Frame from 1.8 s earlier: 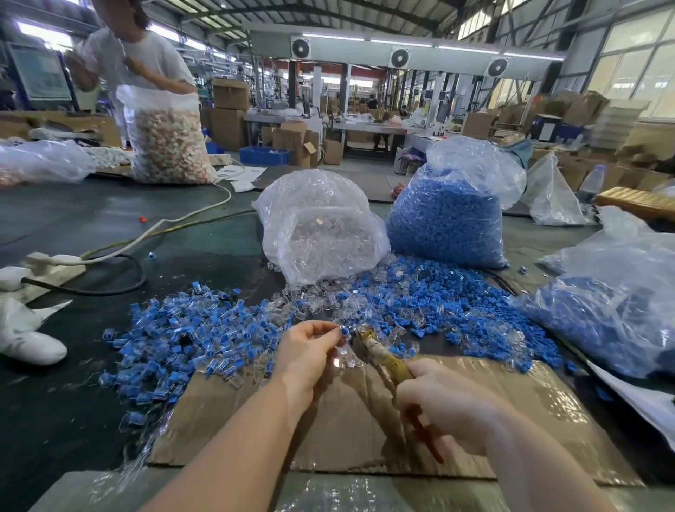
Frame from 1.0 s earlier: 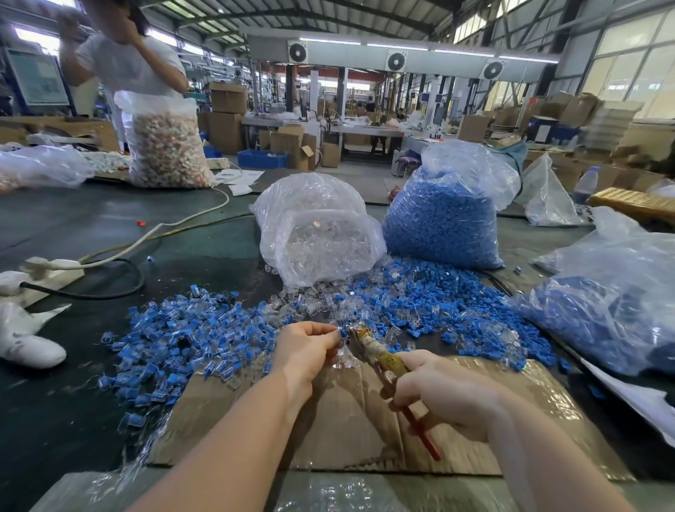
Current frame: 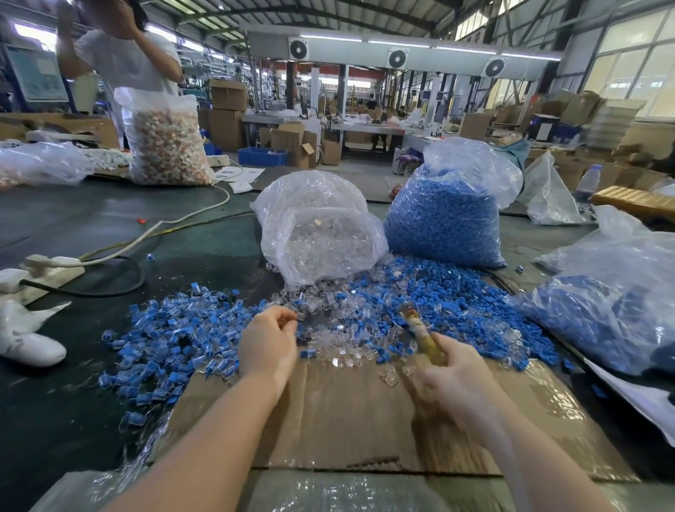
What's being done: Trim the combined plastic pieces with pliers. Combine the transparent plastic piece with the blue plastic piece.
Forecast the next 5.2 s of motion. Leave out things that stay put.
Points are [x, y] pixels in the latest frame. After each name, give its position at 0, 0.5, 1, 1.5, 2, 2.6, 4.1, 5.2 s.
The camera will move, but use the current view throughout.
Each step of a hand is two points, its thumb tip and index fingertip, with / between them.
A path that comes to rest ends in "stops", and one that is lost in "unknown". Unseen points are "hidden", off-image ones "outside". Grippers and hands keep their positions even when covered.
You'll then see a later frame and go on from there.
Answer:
pliers with yellow and red handles: [426, 343] [454, 357] [468, 367] stops
transparent plastic piece: hidden hidden [385, 373] [372, 366] [365, 360] [361, 360] [366, 365] [367, 366]
blue plastic piece: hidden hidden hidden hidden hidden [410, 348] [373, 366] [372, 367]
left hand: [290, 316]/[296, 313] [275, 317]/[282, 296] [386, 366]/[394, 344] [370, 363]/[376, 361] [363, 359]/[370, 356] [360, 360]/[371, 355] [366, 365]/[374, 360] [367, 367]/[376, 361]
right hand: [422, 374]/[417, 362] [439, 364]/[463, 339] [399, 360]/[384, 352] [400, 355]/[389, 320] [398, 355]/[395, 353] [419, 347]/[407, 327] [375, 371]/[374, 369] [367, 374]/[373, 376]

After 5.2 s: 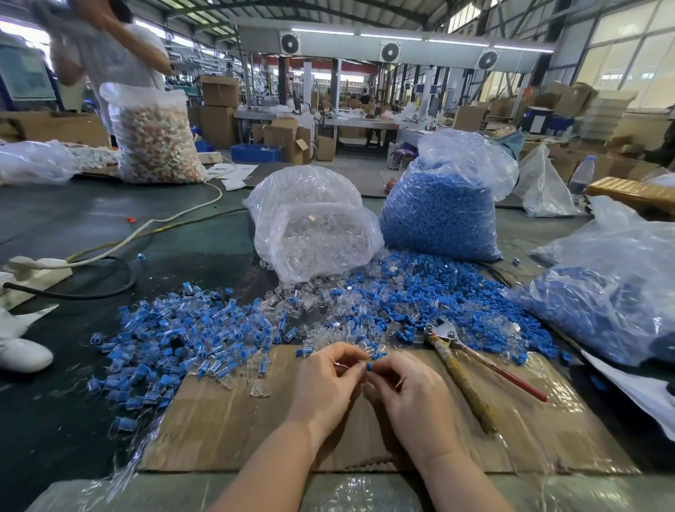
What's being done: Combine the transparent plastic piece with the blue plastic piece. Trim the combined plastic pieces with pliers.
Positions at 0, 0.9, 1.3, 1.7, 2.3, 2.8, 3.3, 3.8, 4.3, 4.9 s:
pliers with yellow and red handles: [466, 365] [466, 365] [454, 356] [404, 333] [374, 353] [376, 357] [415, 343] [447, 355] [462, 364] [462, 364]
transparent plastic piece: [364, 364] [364, 361] [361, 358] [350, 329] [332, 322] [333, 324] hidden hidden hidden hidden
blue plastic piece: [369, 365] [368, 365] [366, 361] [353, 331] [336, 321] [336, 324] hidden hidden hidden hidden
left hand: [364, 365]/[374, 359] [363, 365]/[370, 356] [359, 360]/[367, 353] [345, 332]/[347, 326] [326, 324]/[328, 317] [327, 325]/[327, 318] [283, 312]/[289, 306] [265, 320]/[271, 301] [394, 361]/[389, 338] [388, 364]/[389, 349]
right hand: [364, 372]/[371, 374] [395, 353]/[413, 333] [449, 366]/[479, 354] [406, 338]/[415, 368] [388, 397]/[369, 387] [390, 395]/[372, 387] [417, 376]/[397, 334] [435, 361]/[454, 337] [404, 326]/[393, 325] [392, 320]/[388, 321]

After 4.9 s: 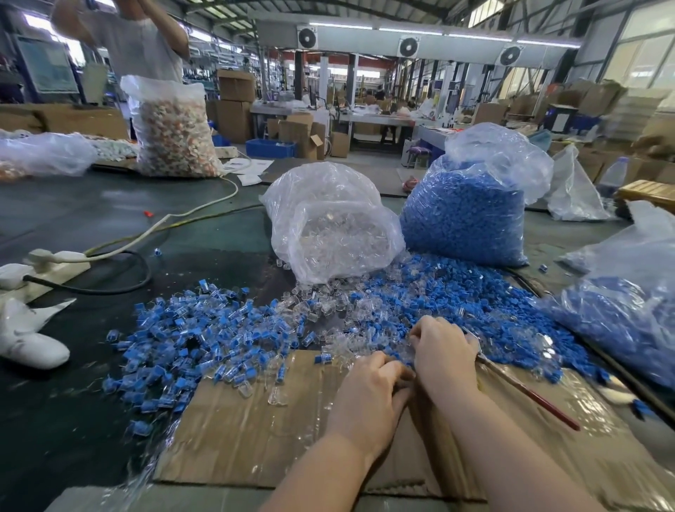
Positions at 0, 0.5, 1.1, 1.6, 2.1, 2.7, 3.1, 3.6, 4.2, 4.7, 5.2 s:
pliers with yellow and red handles: [494, 372] [494, 372] [494, 372] [494, 372] [494, 372] [494, 372] [482, 375] [452, 364] [417, 384] stops
transparent plastic piece: [407, 378] [393, 370] [386, 366] [391, 373] [385, 363] [391, 365] [387, 365] [380, 353] [365, 339] [366, 335] [368, 340]
blue plastic piece: hidden [419, 362] [400, 366] [397, 372] [393, 364] [395, 369] [392, 370] [384, 356] [369, 340] [369, 335] [372, 341]
left hand: [414, 376]/[413, 360] [383, 363]/[397, 363] [381, 362]/[391, 364] [389, 370]/[398, 369] [382, 362]/[395, 354] [389, 366]/[394, 364] [387, 365]/[393, 362] [378, 356]/[383, 350] [364, 340]/[364, 333] [362, 337]/[364, 330] [367, 343]/[368, 335]
right hand: [416, 329]/[412, 330] [422, 361]/[417, 351] [398, 367]/[400, 375] [400, 373]/[406, 384] [391, 372]/[396, 369] [405, 370]/[404, 354] [467, 376]/[514, 361] [446, 360]/[449, 387] [431, 435]/[416, 414] [430, 420]/[416, 408] [436, 437]/[413, 417]

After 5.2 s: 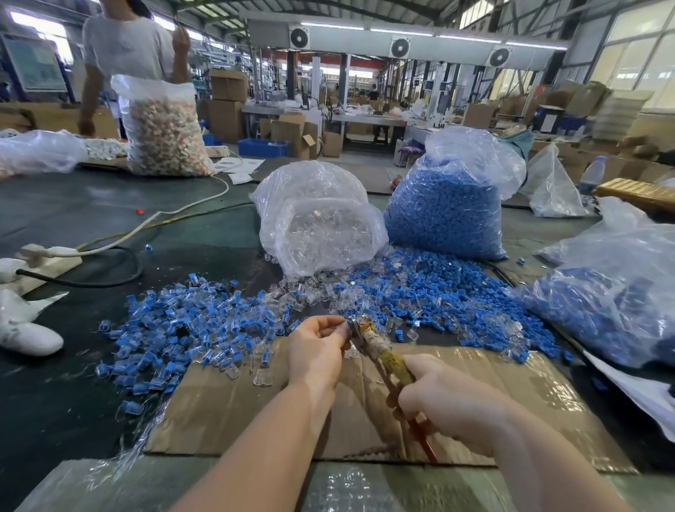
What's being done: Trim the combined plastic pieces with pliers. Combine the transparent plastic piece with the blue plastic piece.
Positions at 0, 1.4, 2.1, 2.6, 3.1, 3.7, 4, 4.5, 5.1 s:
pliers with yellow and red handles: [385, 360] [445, 353] [461, 363] stops
left hand: [346, 328]/[347, 320] [316, 325]/[317, 312] [369, 354]/[371, 342] [365, 354]/[369, 351] [360, 348]/[368, 347] [370, 359]/[380, 356] [368, 357]/[379, 353] [364, 353]/[373, 350] [366, 357]/[372, 353]
right hand: [405, 409]/[385, 392] [429, 363]/[461, 339] [398, 338]/[389, 333] [393, 329]/[392, 335] [372, 361]/[375, 365] [374, 361]/[378, 367] [373, 360]/[375, 364] [369, 362]/[364, 350] [391, 353]/[396, 337]

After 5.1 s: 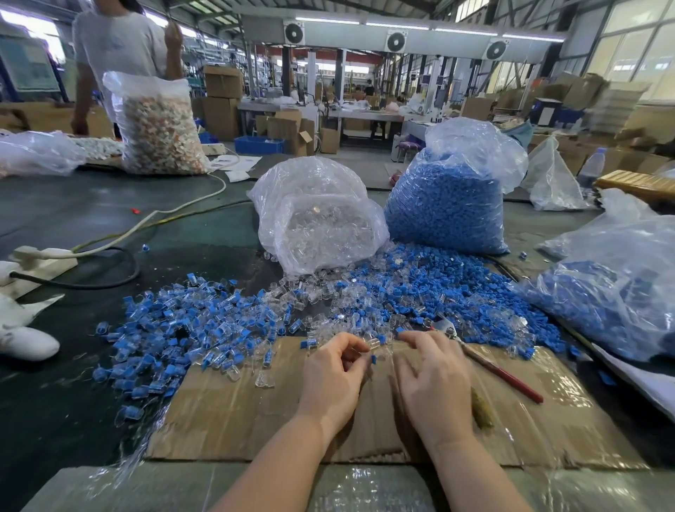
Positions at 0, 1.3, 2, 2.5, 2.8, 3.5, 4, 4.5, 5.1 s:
pliers with yellow and red handles: [474, 362] [385, 346] [387, 352] [393, 356] [393, 358] [441, 343] [453, 350] [470, 360] [470, 360]
transparent plastic piece: [369, 354] [344, 321] [338, 321] [344, 325] [344, 326] hidden hidden hidden hidden
blue plastic piece: [373, 359] [349, 320] [342, 319] [347, 325] [347, 324] hidden hidden hidden hidden
left hand: [369, 355]/[375, 352] [346, 322]/[345, 317] [338, 319]/[336, 316] [344, 328]/[343, 325] [343, 332]/[343, 326] [278, 299]/[285, 298] [260, 311]/[266, 297] [375, 349]/[390, 320] [385, 357]/[396, 348]
right hand: [395, 350]/[399, 335] [391, 352]/[391, 372] [400, 391]/[376, 375] [408, 398]/[377, 363] [413, 404]/[377, 371] [426, 363]/[427, 345] [438, 362]/[461, 338] [418, 327]/[403, 322] [400, 318]/[395, 314]

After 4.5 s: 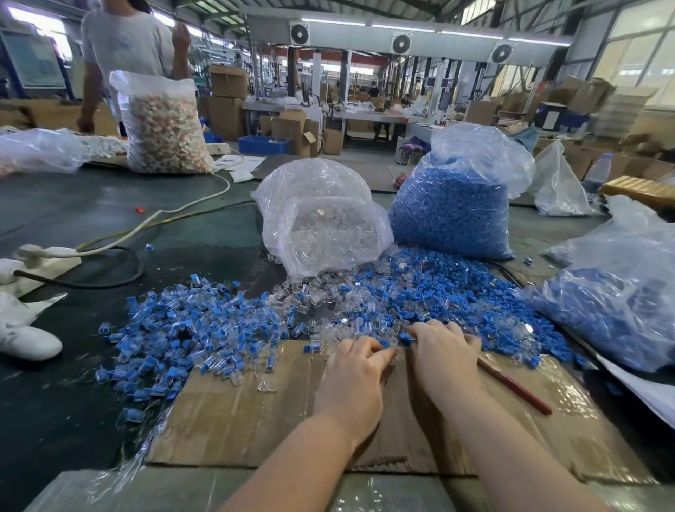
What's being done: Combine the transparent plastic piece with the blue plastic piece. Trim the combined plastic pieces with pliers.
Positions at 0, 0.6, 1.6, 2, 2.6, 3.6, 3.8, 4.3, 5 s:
pliers with yellow and red handles: [486, 369] [486, 369] [486, 369] [486, 369] [486, 369] [486, 369] [451, 349] [456, 353] [396, 363]
transparent plastic piece: hidden hidden [378, 353] [373, 355] [376, 360] [372, 357] [372, 357] [368, 352] [347, 328]
blue plastic piece: hidden hidden [396, 362] [385, 355] [381, 360] [376, 362] [375, 361] [372, 356] [352, 328]
left hand: [380, 355]/[395, 326] [390, 363]/[400, 355] [377, 360]/[379, 347] [370, 355]/[375, 353] [376, 360]/[385, 357] [374, 358]/[378, 353] [371, 358]/[376, 352] [368, 354]/[371, 347] [348, 334]/[350, 331]
right hand: [423, 333]/[408, 327] [404, 323]/[400, 319] [400, 354]/[395, 353] [391, 355]/[392, 356] [380, 362]/[384, 366] [392, 362]/[393, 345] [431, 352]/[465, 332] [460, 357]/[478, 365] [408, 411]/[388, 395]

